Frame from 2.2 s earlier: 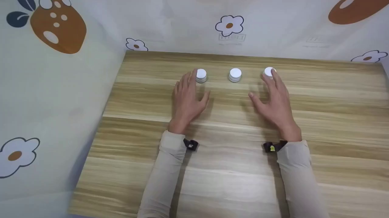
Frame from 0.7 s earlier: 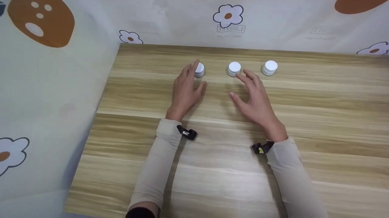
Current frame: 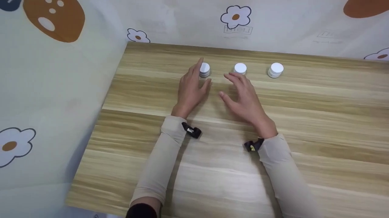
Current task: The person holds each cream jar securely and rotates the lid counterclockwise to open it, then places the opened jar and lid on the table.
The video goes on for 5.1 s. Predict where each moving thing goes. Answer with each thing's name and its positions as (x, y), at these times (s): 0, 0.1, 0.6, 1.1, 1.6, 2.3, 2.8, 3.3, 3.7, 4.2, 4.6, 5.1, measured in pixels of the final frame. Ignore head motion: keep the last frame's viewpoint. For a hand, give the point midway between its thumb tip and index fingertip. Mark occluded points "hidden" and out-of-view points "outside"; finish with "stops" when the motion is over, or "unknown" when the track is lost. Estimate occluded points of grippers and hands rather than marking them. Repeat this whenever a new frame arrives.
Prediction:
small white cream jar: (205, 72) (205, 72) (205, 72) (207, 75) (209, 78) (219, 82) (225, 85) (227, 88) stops
round white jar lid: (205, 67) (205, 67) (205, 67) (207, 72) (210, 74) (222, 78) (228, 81) (231, 85) stops
left hand: (203, 71) (203, 71) (205, 70) (204, 72) (209, 79) (219, 83) (225, 86) (227, 89) stops
right hand: (220, 86) (217, 85) (214, 82) (215, 82) (217, 81) (222, 81) (226, 84) stops

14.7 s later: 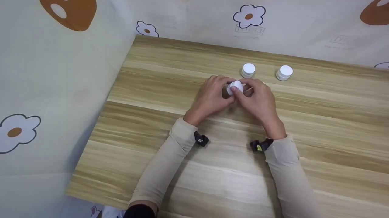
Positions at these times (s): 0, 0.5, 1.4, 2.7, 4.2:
small white cream jar: (232, 90) (232, 89) (232, 90) (217, 83) (203, 81)
round white jar lid: (237, 87) (238, 87) (240, 86) (230, 91) (218, 85)
left hand: (232, 91) (232, 91) (234, 92) (217, 86) (203, 83)
right hand: (233, 88) (234, 87) (235, 87) (227, 93) (217, 89)

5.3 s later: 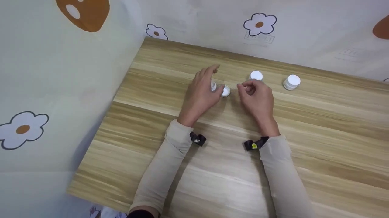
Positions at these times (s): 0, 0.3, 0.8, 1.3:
left hand: (219, 78) (234, 79) (235, 80) (239, 81)
right hand: (238, 87) (250, 80) (251, 79) (253, 81)

